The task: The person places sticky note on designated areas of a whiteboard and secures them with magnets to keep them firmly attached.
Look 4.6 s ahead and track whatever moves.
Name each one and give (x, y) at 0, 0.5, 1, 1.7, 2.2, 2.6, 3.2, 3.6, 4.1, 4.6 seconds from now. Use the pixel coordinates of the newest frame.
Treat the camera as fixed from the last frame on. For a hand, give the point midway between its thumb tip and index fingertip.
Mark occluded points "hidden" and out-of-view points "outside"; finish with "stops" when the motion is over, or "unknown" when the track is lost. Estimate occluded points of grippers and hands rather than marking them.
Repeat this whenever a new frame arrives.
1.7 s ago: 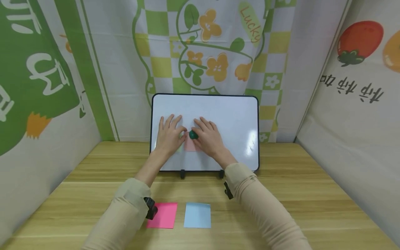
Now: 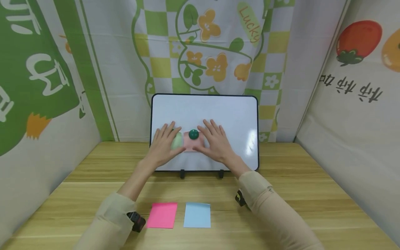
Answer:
left hand: (178, 137) (176, 140) (172, 144) (172, 147) (176, 153) (176, 163) (171, 171) (167, 176) (166, 182) (165, 191)
right hand: (191, 137) (194, 141) (199, 145) (203, 151) (208, 154) (213, 157) (217, 164) (220, 168) (224, 172) (228, 178)

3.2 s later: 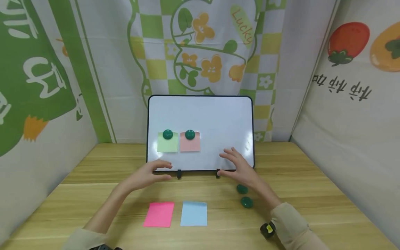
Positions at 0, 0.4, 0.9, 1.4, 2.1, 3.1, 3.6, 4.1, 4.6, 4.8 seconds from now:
left hand: (167, 171) (164, 176) (163, 181) (162, 191) (158, 197) (154, 203) stops
right hand: (213, 163) (216, 167) (220, 171) (224, 177) (228, 180) (235, 186) (236, 186) stops

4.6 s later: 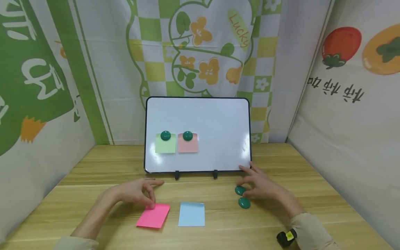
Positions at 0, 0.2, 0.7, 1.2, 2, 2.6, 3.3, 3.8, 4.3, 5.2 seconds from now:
hot pink sticky note: (154, 216) (154, 215) (156, 209) (160, 201) (162, 197) (170, 190) (190, 169) (199, 160) (206, 150) (209, 144)
round green magnet: (241, 190) (241, 190) (240, 188) (239, 184) (236, 178) (233, 172) (228, 163) (222, 155) (217, 148) (214, 140)
right hand: (234, 189) (234, 189) (233, 187) (233, 184) (230, 178) (226, 172) (222, 162) (216, 155) (212, 148) (208, 139)

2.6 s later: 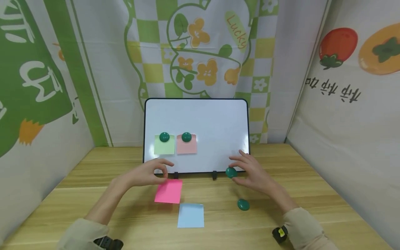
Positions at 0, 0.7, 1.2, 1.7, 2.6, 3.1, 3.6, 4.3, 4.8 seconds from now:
hot pink sticky note: (169, 191) (188, 170) (198, 161) (205, 151) (207, 145) (205, 145) (206, 144) stops
round green magnet: (231, 172) (226, 163) (220, 156) (215, 148) (212, 141) (211, 140) (209, 138) stops
left hand: (161, 179) (180, 160) (188, 151) (194, 143) (197, 136) (196, 137) (197, 135) stops
right hand: (225, 172) (220, 163) (215, 156) (210, 149) (207, 140) (205, 139) stops

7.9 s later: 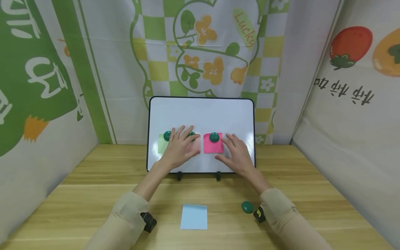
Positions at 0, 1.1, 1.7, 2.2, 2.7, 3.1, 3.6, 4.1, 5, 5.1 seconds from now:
left hand: (194, 143) (188, 147) (193, 154) (192, 160) (192, 166) (191, 177) (190, 185) (189, 190) (183, 203) (184, 203)
right hand: (212, 147) (218, 157) (219, 160) (218, 166) (220, 175) (223, 182) (225, 187) (227, 191) (237, 201) (238, 203)

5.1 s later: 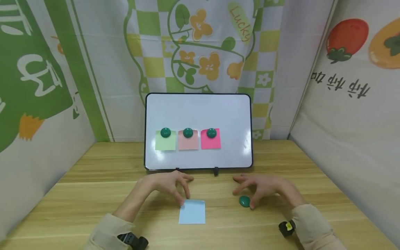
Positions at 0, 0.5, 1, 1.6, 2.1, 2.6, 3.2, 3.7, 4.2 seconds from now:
light blue sticky note: (192, 212) (184, 215) (187, 211) (190, 205) (195, 197) (200, 191) (204, 179) (213, 168) (222, 158)
round green magnet: (244, 201) (242, 200) (240, 198) (237, 189) (236, 184) (237, 179) (234, 167) (232, 162) (232, 156)
left hand: (181, 199) (179, 199) (180, 196) (182, 191) (185, 184) (187, 178) (190, 169) (199, 159) (208, 147)
right hand: (235, 198) (235, 198) (234, 197) (229, 187) (229, 183) (229, 178) (227, 167) (225, 163) (225, 157)

